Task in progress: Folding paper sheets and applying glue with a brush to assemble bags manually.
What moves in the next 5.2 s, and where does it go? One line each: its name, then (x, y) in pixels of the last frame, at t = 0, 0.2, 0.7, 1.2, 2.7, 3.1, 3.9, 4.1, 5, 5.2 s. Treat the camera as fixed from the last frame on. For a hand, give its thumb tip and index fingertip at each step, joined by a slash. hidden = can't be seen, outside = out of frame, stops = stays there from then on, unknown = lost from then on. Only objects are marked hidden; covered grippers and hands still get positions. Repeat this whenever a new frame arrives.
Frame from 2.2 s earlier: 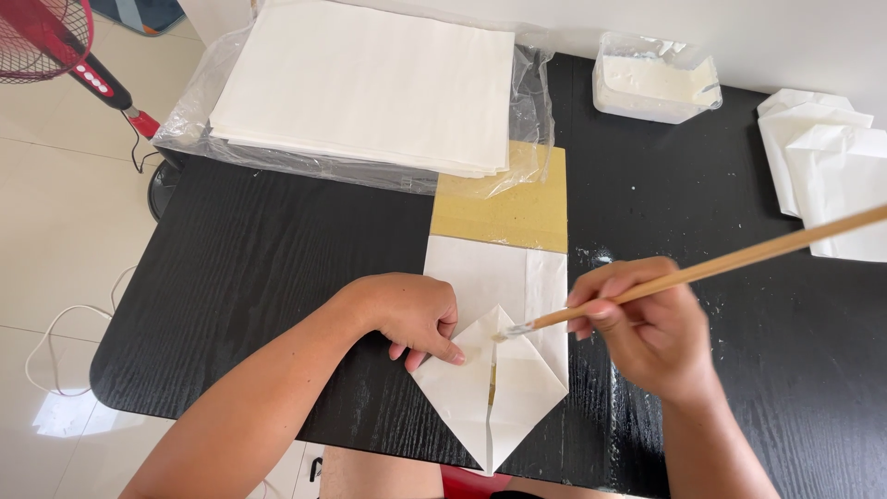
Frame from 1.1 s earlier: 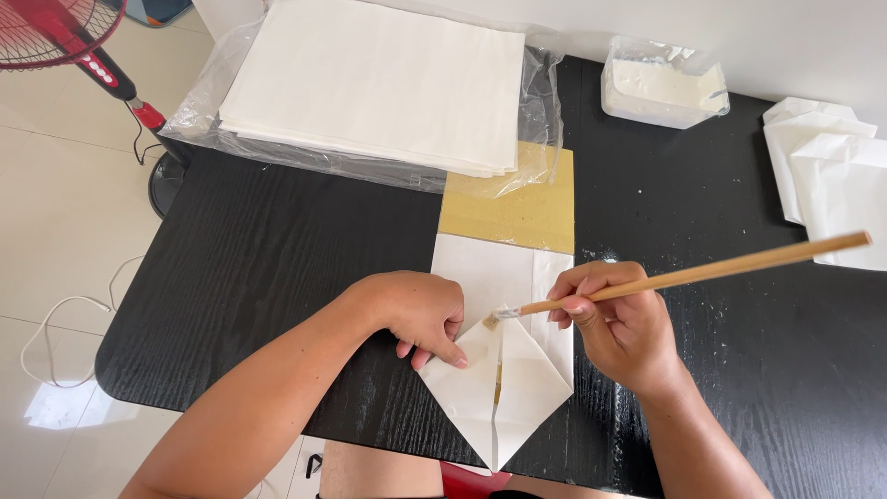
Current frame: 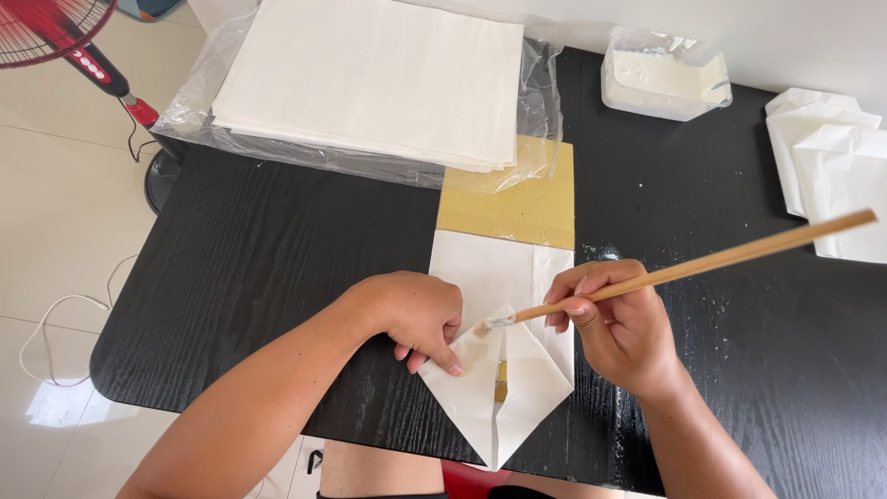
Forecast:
wooden glue brush: (672, 273) (683, 286) (681, 282) (677, 281) (706, 305) (697, 327) (700, 294) (706, 322) (726, 256) (701, 253)
right hand: (571, 296)/(580, 293) (589, 299)/(598, 295) (584, 304)/(591, 299) (569, 306)/(582, 298) (620, 317)/(622, 291) (588, 314)/(590, 283) (580, 320)/(571, 265) (613, 318)/(580, 300) (644, 296)/(621, 252) (612, 303)/(587, 259)

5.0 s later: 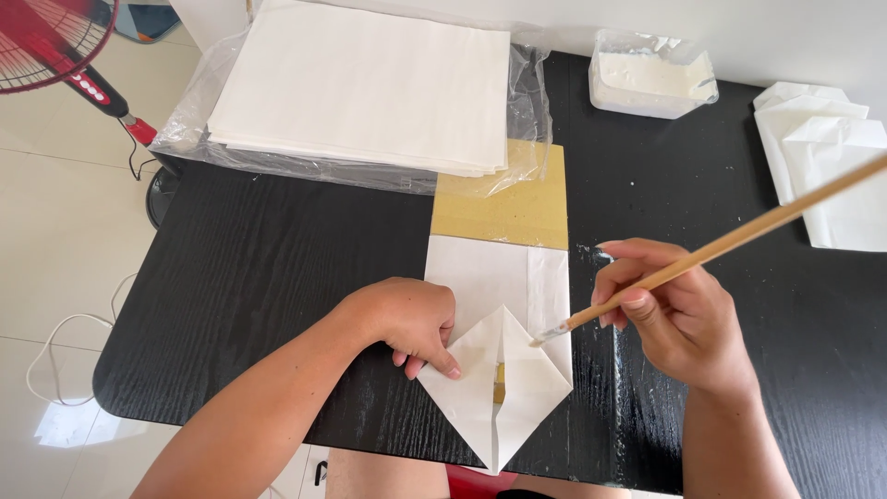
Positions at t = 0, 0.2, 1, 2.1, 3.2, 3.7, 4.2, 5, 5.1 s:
wooden glue brush: (710, 251) (686, 249) (691, 248) (700, 297) (695, 285) (687, 300) (692, 271) (684, 277) (685, 282)
right hand: (631, 294)/(608, 251) (601, 302)/(576, 259) (603, 301)/(575, 268) (607, 306)/(592, 293) (576, 316)/(567, 311) (601, 325)/(613, 303) (605, 313)/(589, 289) (581, 314)/(576, 301) (589, 302)/(590, 295)

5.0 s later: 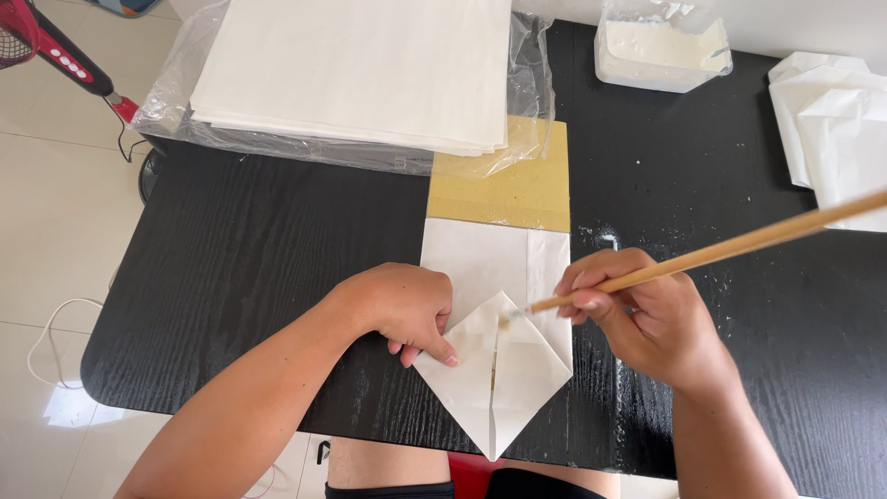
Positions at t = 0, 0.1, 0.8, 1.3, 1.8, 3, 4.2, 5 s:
wooden glue brush: (696, 259) (697, 265) (702, 264) (704, 265) (708, 259) (724, 258) (712, 268) (699, 277)
right hand: (585, 299)/(580, 285) (595, 286)/(595, 279) (618, 278)/(616, 274) (606, 287)/(599, 286) (597, 287)/(594, 294) (626, 296)/(621, 298) (624, 287)/(620, 283) (578, 288)/(576, 291)

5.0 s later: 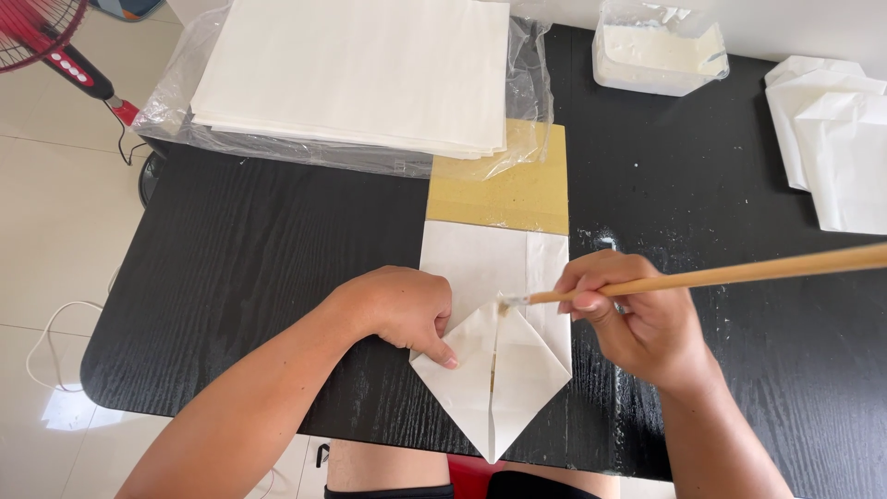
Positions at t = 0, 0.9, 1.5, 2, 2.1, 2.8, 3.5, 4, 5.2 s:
wooden glue brush: (696, 277) (700, 290) (692, 293) (687, 298) (685, 295) (675, 298) (669, 300) (670, 280) (692, 320)
right hand: (576, 289)/(574, 292) (656, 296)/(652, 285) (625, 292)/(614, 289) (599, 294)/(594, 291) (609, 299)/(600, 297) (564, 305)/(563, 303) (553, 306)/(552, 304) (566, 308)/(559, 308) (595, 311)/(596, 299)

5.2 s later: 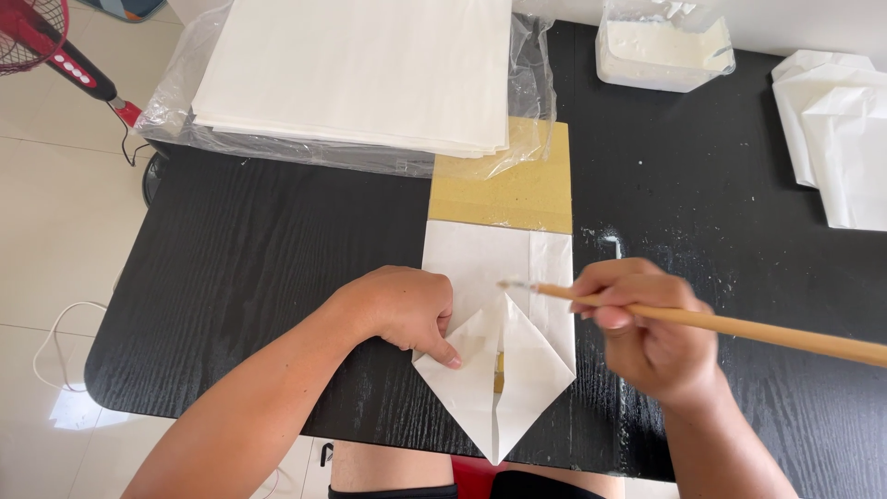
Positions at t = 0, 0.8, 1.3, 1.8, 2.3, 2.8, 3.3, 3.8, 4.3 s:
wooden glue brush: (697, 319) (697, 273) (700, 264) (712, 253) (722, 249) (725, 246) (707, 245) (715, 278) (712, 277)
right hand: (598, 310)/(599, 298) (600, 282)/(595, 282) (589, 285)/(587, 289) (609, 292)/(603, 291) (630, 272)/(624, 271) (643, 289)/(633, 287) (595, 288)/(595, 295) (623, 282)/(621, 285) (647, 286)/(644, 283)

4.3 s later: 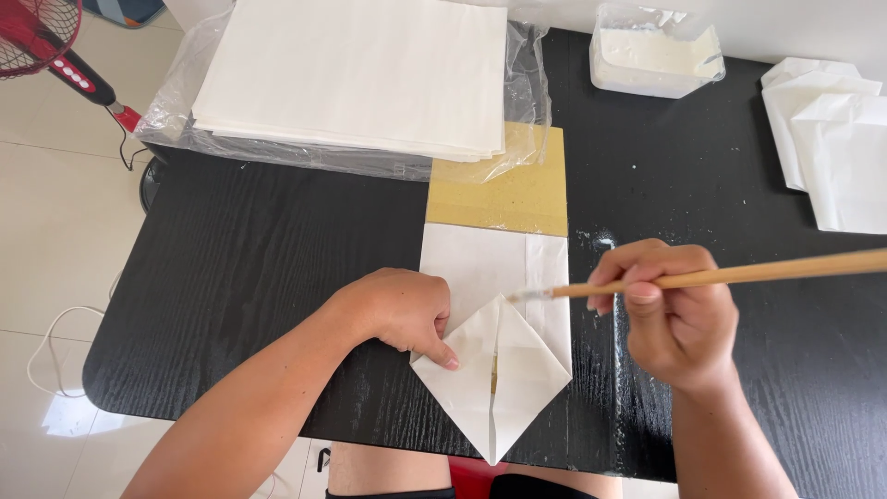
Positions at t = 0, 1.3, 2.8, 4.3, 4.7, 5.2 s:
wooden glue brush: (703, 277) (757, 243) (719, 100) stops
left hand: (453, 370)/(416, 348) (451, 367)/(412, 338) (447, 360)/(421, 349) (450, 359)/(413, 343) (451, 346)/(442, 331) (458, 342)/(452, 327)
right hand: (640, 286)/(638, 283) (728, 234)/(722, 223) (681, 114)/(724, 91) (646, 245)/(673, 268) (525, 351)/(526, 313) (524, 350)/(520, 324)

